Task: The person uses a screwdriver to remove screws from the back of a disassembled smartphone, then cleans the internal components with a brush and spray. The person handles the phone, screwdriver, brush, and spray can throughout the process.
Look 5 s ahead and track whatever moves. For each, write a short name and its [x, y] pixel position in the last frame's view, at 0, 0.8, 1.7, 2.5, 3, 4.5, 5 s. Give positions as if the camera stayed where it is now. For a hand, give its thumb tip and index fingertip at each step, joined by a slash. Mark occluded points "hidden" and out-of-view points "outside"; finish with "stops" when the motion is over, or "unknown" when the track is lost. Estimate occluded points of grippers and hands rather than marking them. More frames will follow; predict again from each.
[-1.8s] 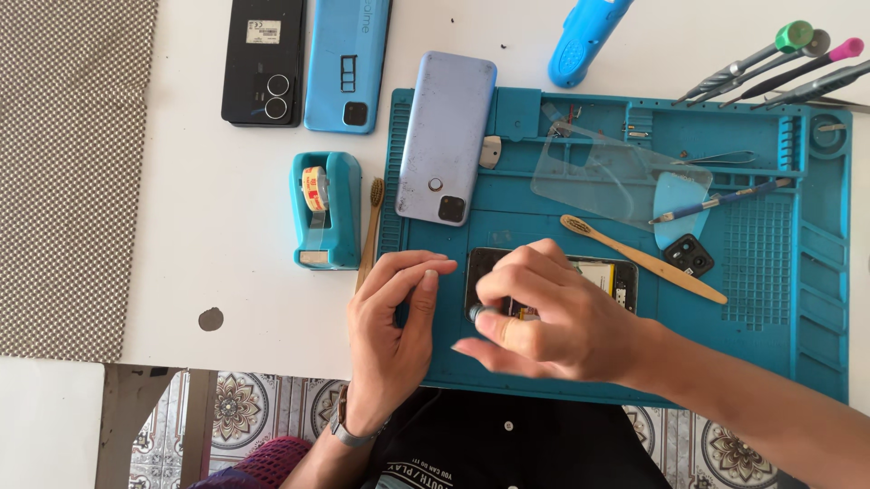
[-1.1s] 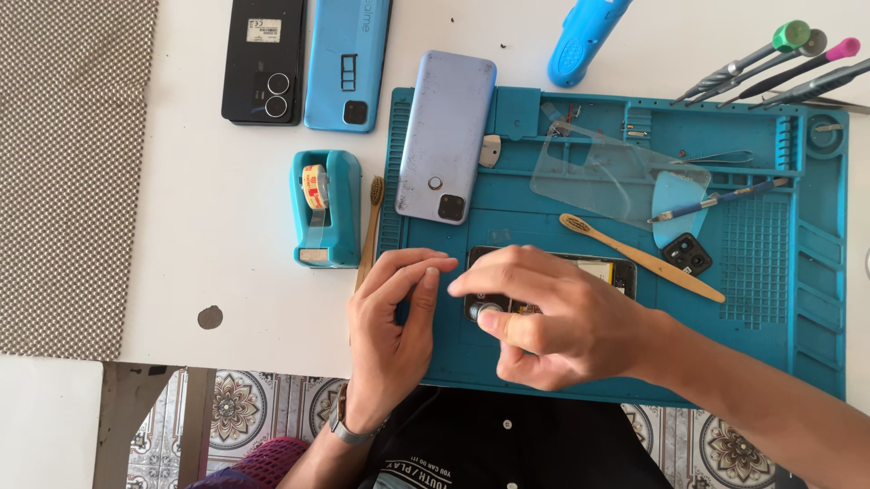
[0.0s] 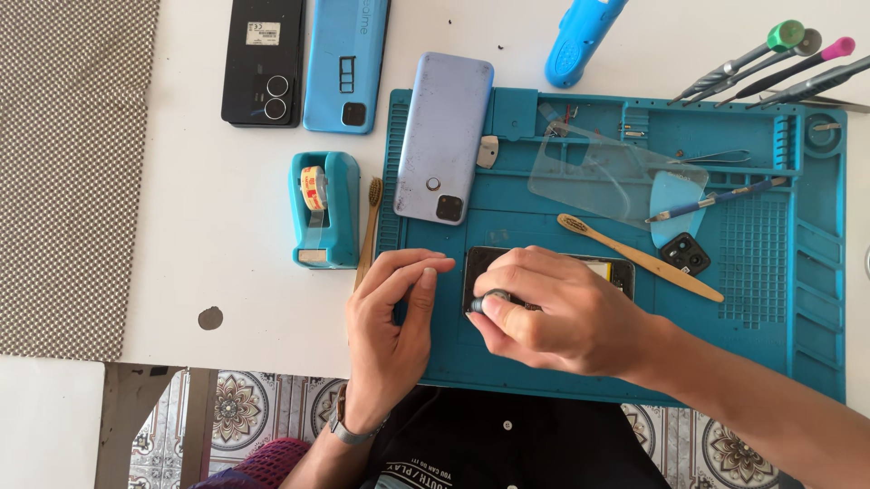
silver precision screwdriver: [489, 302] [507, 280] [574, 216] [615, 205] [621, 207] [691, 267] [695, 301]
left hand: [431, 270]/[444, 260] [433, 271]/[445, 261] [443, 265]/[445, 249] [555, 389]/[540, 306] [511, 315]/[503, 289] [527, 335]/[507, 256] [529, 335]/[503, 256]
right hand: [472, 326]/[497, 310] [491, 305]/[527, 272] [569, 228]/[634, 182] [606, 204]/[642, 158] [609, 205]/[649, 156] [686, 278]/[714, 234] [694, 303]/[765, 286]

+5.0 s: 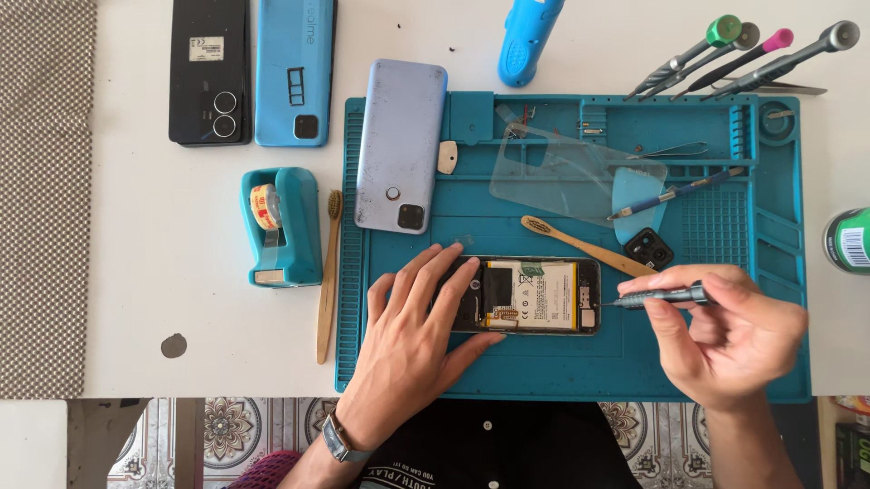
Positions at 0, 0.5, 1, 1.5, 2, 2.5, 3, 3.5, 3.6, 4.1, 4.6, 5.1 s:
silver precision screwdriver: [659, 296] [647, 301] [641, 312] [652, 307] [644, 312] [645, 313] [642, 318] [653, 311] [645, 313] [649, 309] [692, 307] [668, 294]
right hand: [659, 298]/[723, 278] [625, 299]/[681, 280] [603, 305]/[662, 294] [617, 299]/[690, 290] [622, 326]/[683, 303] [621, 317]/[690, 304] [616, 333]/[686, 320] [619, 306]/[692, 297] [635, 316]/[693, 311] [629, 320]/[693, 295] [683, 298]/[783, 293] [656, 287]/[732, 279]

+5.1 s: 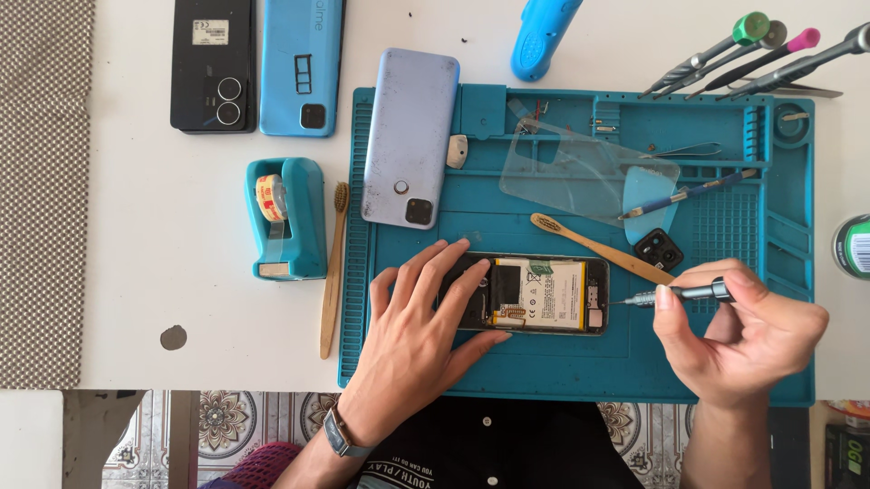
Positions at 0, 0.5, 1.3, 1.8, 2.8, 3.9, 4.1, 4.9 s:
silver precision screwdriver: [680, 295] [588, 348] [690, 314] [676, 306] [666, 318] [662, 315] [664, 304] [667, 315]
left hand: [504, 342]/[479, 265] [509, 374]/[503, 323] [455, 293]/[451, 274] [503, 353]/[493, 328] [491, 331]/[474, 315] [490, 331]/[479, 301] [490, 333]/[480, 305] [495, 346]/[485, 320]
right hand: [666, 287]/[747, 281] [581, 352]/[665, 338] [682, 305]/[759, 303] [666, 306]/[744, 297] [626, 303]/[685, 285] [628, 304]/[698, 295] [645, 302]/[663, 287] [644, 302]/[717, 304]

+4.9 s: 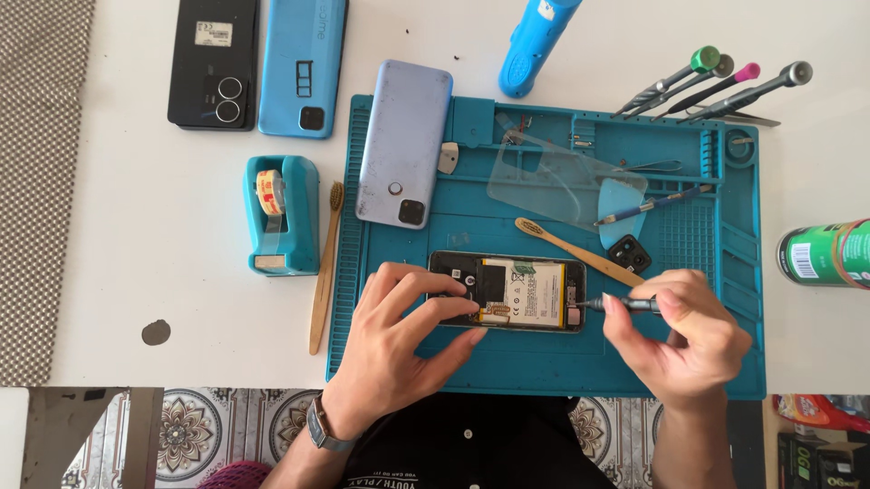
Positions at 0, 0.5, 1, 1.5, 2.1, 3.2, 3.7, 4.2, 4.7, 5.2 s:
silver precision screwdriver: [628, 304] [613, 311] [617, 307] [615, 306] [626, 299] [662, 317] [685, 288] [642, 280] [583, 322] [626, 341]
opened smartphone with exposed battery: [507, 292] [507, 292] [507, 292] [507, 292] [507, 292] [507, 292] [507, 292] [507, 292] [500, 291] [566, 295]
left hand: [477, 334]/[468, 308] [477, 340]/[469, 312] [392, 297]/[374, 242] [450, 327]/[445, 313] [453, 329]/[446, 315] [423, 271]/[418, 258] [436, 281]/[431, 252] [430, 269]/[425, 260] [400, 278]/[399, 263] [419, 299]/[414, 287]
right hand: [608, 296]/[669, 291] [607, 327]/[651, 307] [583, 307]/[663, 289] [614, 327]/[666, 308] [613, 291]/[648, 300] [656, 315]/[726, 305] [665, 278]/[668, 260] [613, 282]/[619, 237] [528, 343]/[542, 249] [560, 349]/[616, 294]

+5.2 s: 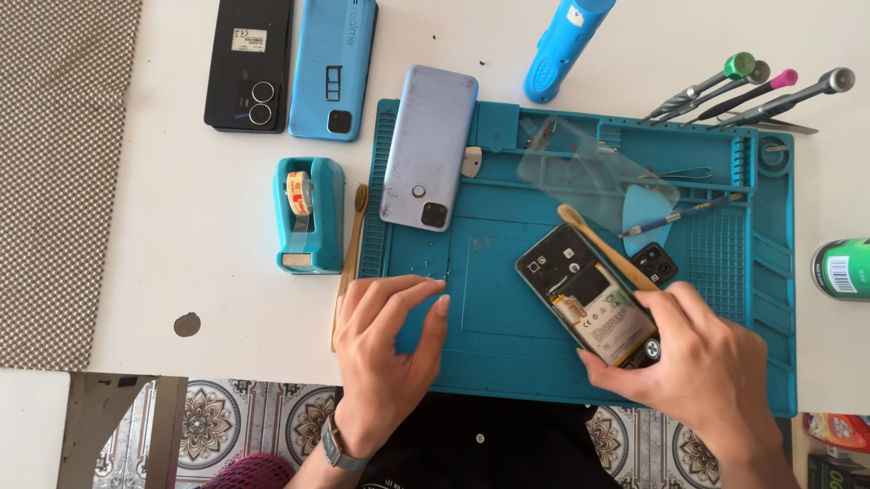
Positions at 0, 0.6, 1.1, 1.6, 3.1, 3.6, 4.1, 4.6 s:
silver precision screwdriver: [652, 349] [616, 333] [485, 246] [467, 250] [533, 267] [563, 270] [592, 189] [576, 185]
bamboo toothbrush: [612, 254] [638, 255] stops
bunch of tiny screws: [430, 268] [430, 268] [430, 268] [430, 268] [479, 260] [504, 246] [533, 170] hidden
left hand: [443, 299]/[438, 286] [378, 281]/[397, 279] [370, 278]/[394, 276] [369, 277]/[392, 275] [447, 298]/[441, 259] [512, 330]/[482, 327] [506, 281]/[465, 242] [516, 197]/[508, 179]
right hand: [583, 355]/[642, 300] [598, 358]/[586, 301] [504, 261]/[490, 237] [490, 274]/[474, 244] [555, 292]/[536, 253] [589, 292]/[578, 256] [612, 198]/[604, 179] [591, 190]/[584, 176]

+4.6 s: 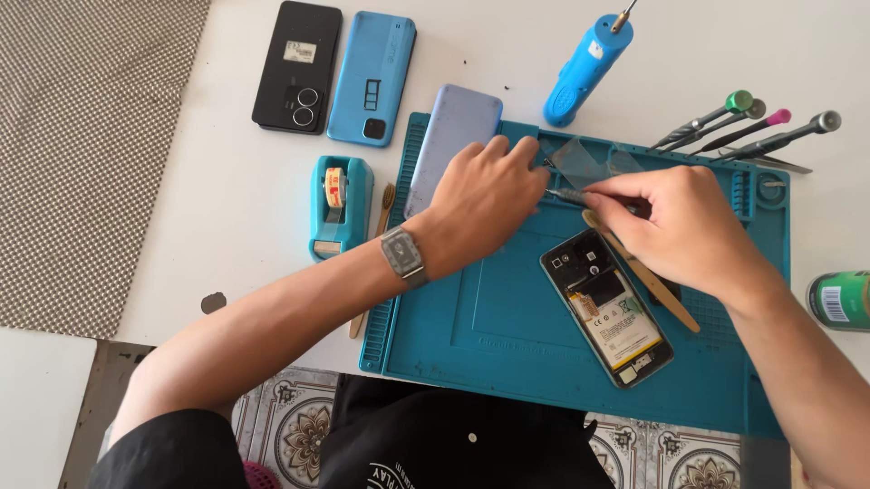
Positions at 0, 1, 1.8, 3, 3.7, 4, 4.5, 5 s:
silver precision screwdriver: [585, 198] [581, 195] [632, 224] [714, 289] stops
opened smartphone with exposed battery: [606, 307] [606, 307] [606, 307] [608, 304] [515, 320] [524, 321] [540, 327] [535, 325]
left hand: [529, 208]/[522, 191] [511, 196]/[511, 201] [509, 191]/[517, 189] [508, 321]/[509, 297] [461, 303]/[524, 299] [466, 300]/[556, 327] [483, 304]/[574, 328] [484, 301]/[574, 330]
right hand: [598, 204]/[591, 193] [596, 195]/[591, 184] [667, 234]/[648, 210] [593, 355]/[651, 299] [522, 350]/[529, 304] [556, 309]/[584, 257] [582, 291]/[578, 286] [594, 261]/[588, 274]

